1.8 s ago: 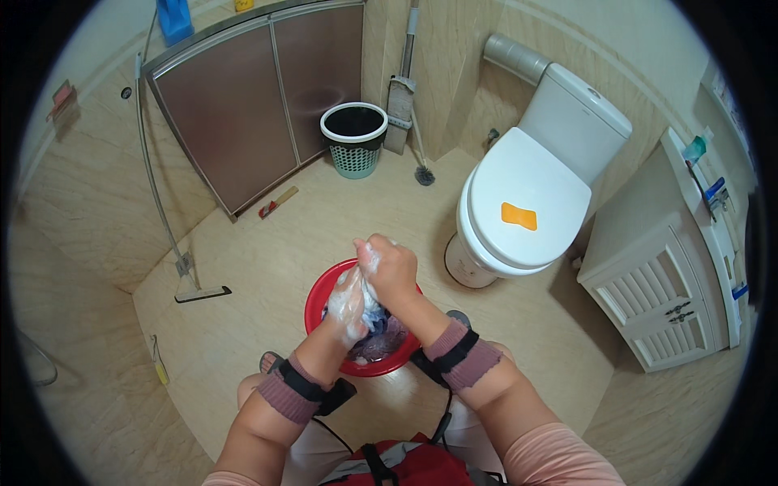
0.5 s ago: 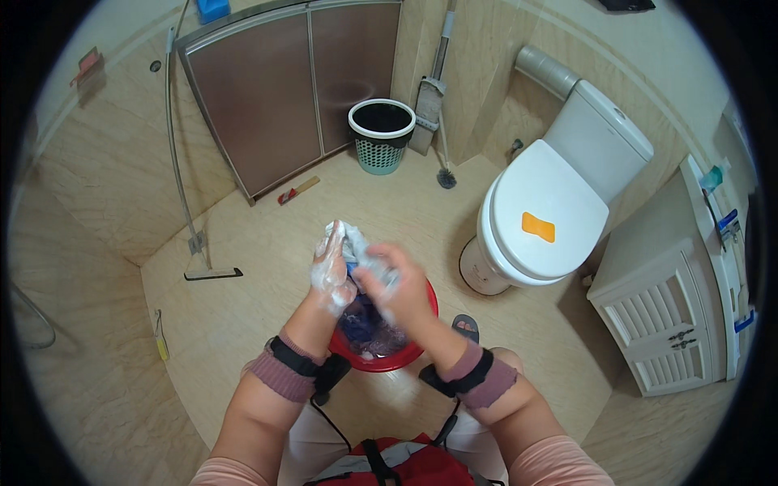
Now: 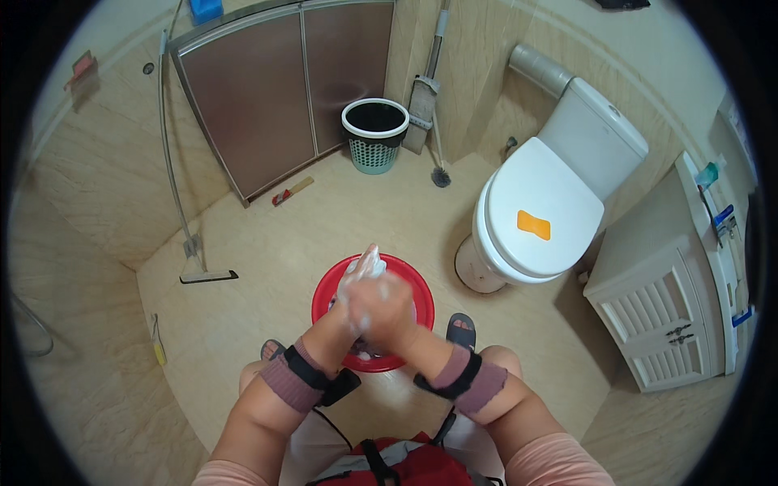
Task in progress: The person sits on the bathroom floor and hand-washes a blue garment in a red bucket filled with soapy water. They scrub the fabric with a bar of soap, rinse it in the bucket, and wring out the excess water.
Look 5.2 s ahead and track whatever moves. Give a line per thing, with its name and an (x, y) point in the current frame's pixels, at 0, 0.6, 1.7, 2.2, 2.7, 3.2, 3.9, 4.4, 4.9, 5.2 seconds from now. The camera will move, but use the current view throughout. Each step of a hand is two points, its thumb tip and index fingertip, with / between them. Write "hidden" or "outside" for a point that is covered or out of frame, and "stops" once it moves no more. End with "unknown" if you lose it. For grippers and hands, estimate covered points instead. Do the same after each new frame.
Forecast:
blue and white garment: (374, 265) (386, 285) (378, 298) (360, 266) (366, 296) (378, 271) (373, 285) (359, 288) (350, 292) (368, 287)
left hand: (369, 253)/(388, 260) (345, 234)/(361, 234) (378, 260)/(378, 242) (329, 234)/(341, 226) (344, 245)/(363, 249) (349, 251)/(373, 254) (346, 246)/(367, 252) (347, 238)/(365, 248) (325, 248)/(350, 258) (348, 248)/(375, 251)
right hand: (361, 287)/(354, 279) (428, 217)/(421, 221) (374, 264)/(390, 231) (367, 286)/(369, 262) (346, 308)/(357, 289) (363, 267)/(373, 261) (363, 263)/(375, 255) (352, 295)/(351, 275) (337, 283)/(349, 278) (366, 261)/(376, 258)

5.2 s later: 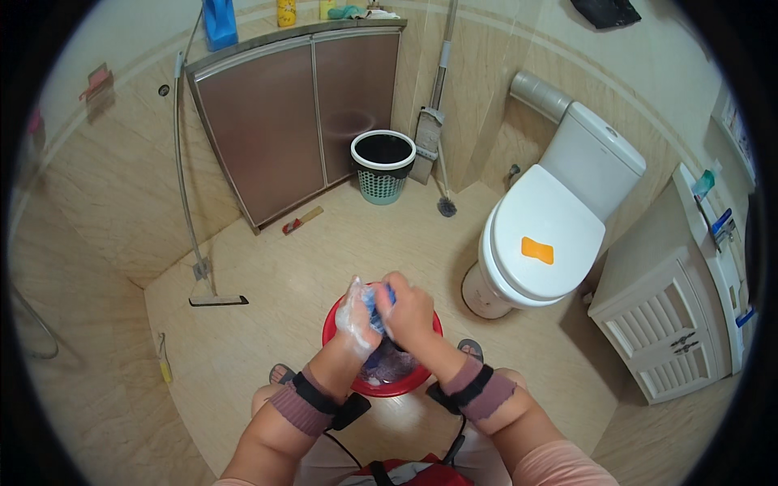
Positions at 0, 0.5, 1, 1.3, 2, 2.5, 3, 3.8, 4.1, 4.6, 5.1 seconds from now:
blue and white garment: (378, 313) (380, 306) (397, 285) (372, 290) (374, 293) (387, 296) (365, 289) (379, 292) (379, 287) (358, 296) (382, 305)
left hand: (358, 276)/(384, 279) (363, 270)/(377, 280) (369, 275)/(384, 281) (356, 256)/(371, 260) (357, 266)/(376, 272) (349, 258)/(380, 253) (332, 256)/(360, 252) (350, 263)/(373, 263) (353, 264)/(358, 257) (348, 264)/(335, 255) (358, 276)/(379, 279)
right hand: (376, 289)/(385, 286) (390, 270)/(396, 291) (392, 279)/(397, 249) (360, 328)/(360, 312) (372, 290)/(378, 283) (388, 274)/(389, 271) (369, 327)/(361, 300) (392, 274)/(394, 275) (375, 293)/(386, 260) (369, 325)/(359, 294) (371, 300)/(377, 293)

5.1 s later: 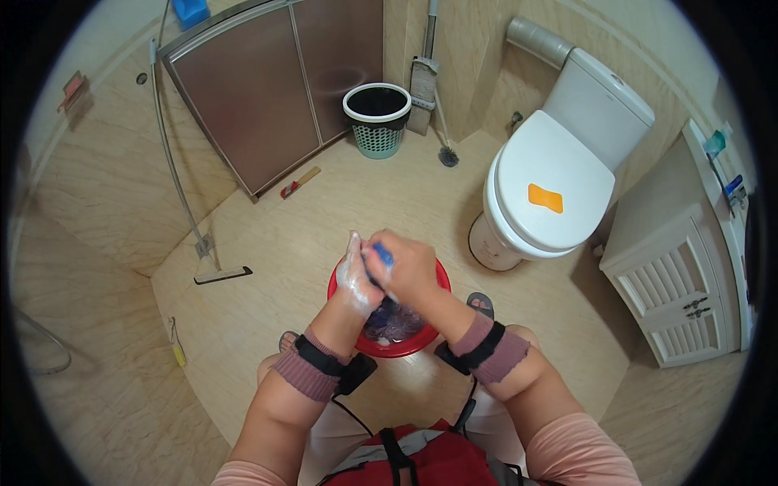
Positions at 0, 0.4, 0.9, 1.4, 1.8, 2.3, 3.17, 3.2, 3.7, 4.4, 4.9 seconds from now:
blue and white garment: (381, 261) (378, 259) (352, 269) (394, 262) (364, 276) (384, 261) (378, 245) (382, 242) (362, 233) (391, 249) (381, 244)
left hand: (353, 233)/(376, 234) (351, 232)/(374, 233) (340, 230)/(354, 239) (379, 241)/(382, 236) (384, 266)/(372, 256) (305, 214)/(330, 196) (315, 222)/(338, 223) (316, 225)/(339, 227) (325, 209)/(346, 202) (368, 220)/(396, 227) (361, 215)/(373, 215)
right hand: (367, 256)/(373, 249) (381, 231)/(382, 226) (349, 311)/(334, 280) (387, 235)/(385, 222) (361, 283)/(355, 267) (387, 240)/(394, 223) (394, 231)/(393, 209) (395, 228)/(395, 206) (368, 248)/(380, 230) (396, 215)/(405, 222) (394, 215)/(397, 221)

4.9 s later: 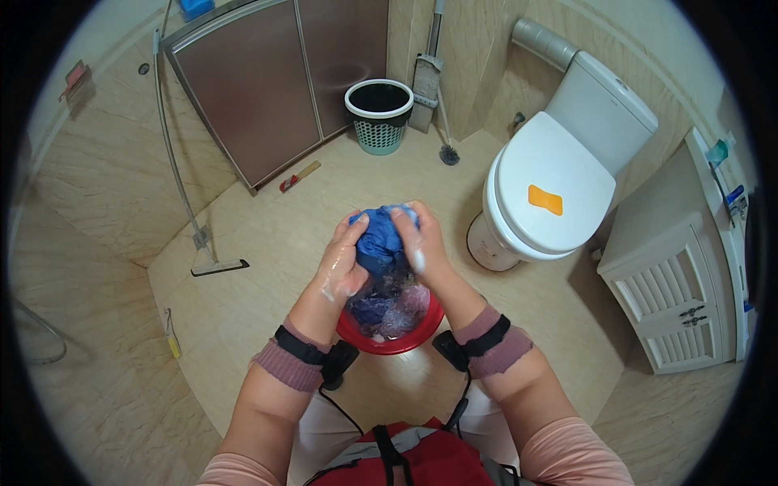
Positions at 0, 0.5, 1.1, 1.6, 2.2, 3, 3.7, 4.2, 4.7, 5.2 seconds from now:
blue and white garment: (379, 241) (383, 246) (382, 260) (361, 254) (380, 258) (385, 263) (375, 270) (377, 247) (397, 235) (363, 240)
left hand: (360, 211)/(372, 212) (371, 223)/(388, 228) (371, 220)/(383, 233) (338, 214)/(356, 227) (368, 227)/(382, 233) (368, 229)/(385, 233) (363, 229)/(378, 234) (338, 202)/(354, 200) (371, 231)/(371, 220) (340, 208)/(352, 207)
right hand: (393, 212)/(396, 219) (367, 235)/(380, 240) (382, 221)/(389, 229) (373, 229)/(378, 234) (365, 242)/(372, 247) (388, 213)/(395, 217) (362, 252)/(364, 247) (393, 210)/(386, 220) (433, 183)/(422, 192) (355, 254)/(362, 242)

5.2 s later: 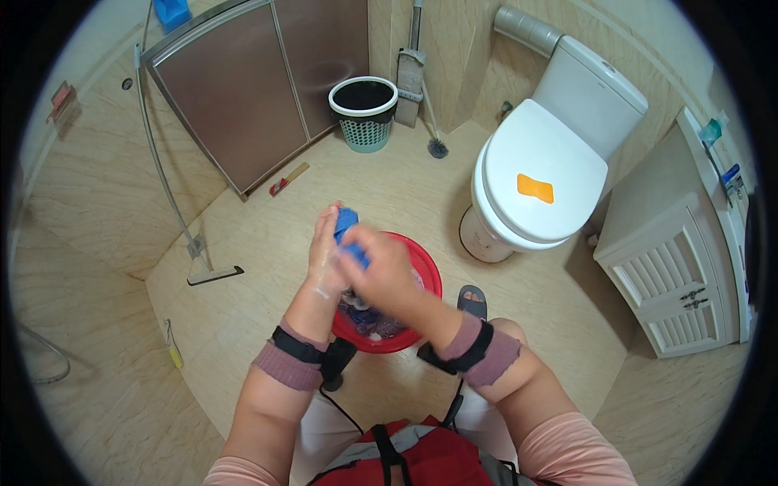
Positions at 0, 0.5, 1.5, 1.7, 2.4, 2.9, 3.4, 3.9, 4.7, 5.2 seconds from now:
blue and white garment: (350, 239) (373, 240) (373, 225) (358, 220) (330, 244) (362, 244) (363, 235) (369, 232) (360, 248) (353, 248)
left hand: (327, 209)/(339, 207) (366, 218)/(387, 225) (342, 213)/(342, 194) (376, 229)/(347, 186) (314, 217)/(327, 211) (338, 222)/(365, 226) (328, 205)/(358, 211) (322, 206)/(360, 213) (339, 215)/(358, 229) (331, 221)/(354, 230)
right hand: (342, 255)/(348, 242) (360, 231)/(367, 226) (408, 186)/(399, 186) (389, 195)/(370, 188) (332, 273)/(329, 250) (351, 234)/(360, 235) (374, 213)/(364, 236) (359, 249)/(359, 219) (338, 269)/(350, 266) (335, 267)/(344, 258)

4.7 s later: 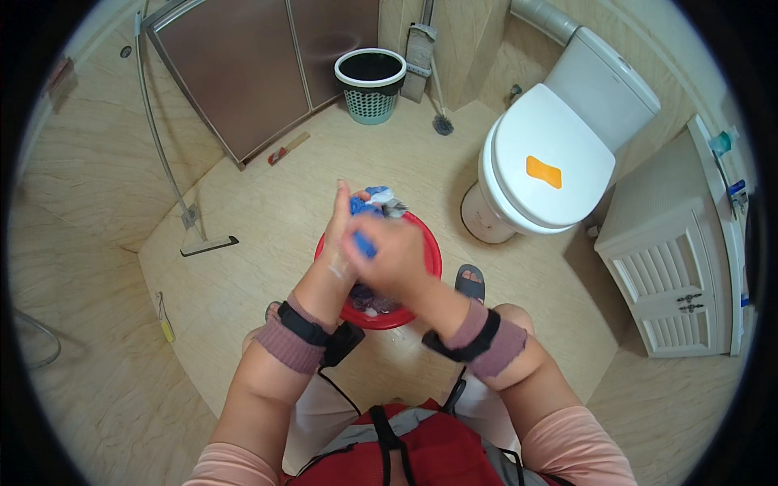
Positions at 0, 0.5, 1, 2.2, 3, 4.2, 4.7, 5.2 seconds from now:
blue and white garment: (366, 219) (358, 219) (353, 230) (369, 221) (344, 220) (348, 212) (346, 234) (368, 215)
left hand: (344, 183)/(364, 199) (335, 189)/(359, 200) (317, 193)/(343, 195) (314, 174)/(352, 164) (328, 180)/(350, 190) (312, 177)/(318, 170) (339, 192)/(354, 204) (326, 173)/(349, 179)
right hand: (343, 239)/(355, 236) (339, 237)/(349, 228) (351, 243)/(357, 224) (371, 195)/(381, 171) (329, 256)/(343, 242) (354, 240)/(349, 197) (329, 253)/(337, 241) (385, 215)/(381, 178)

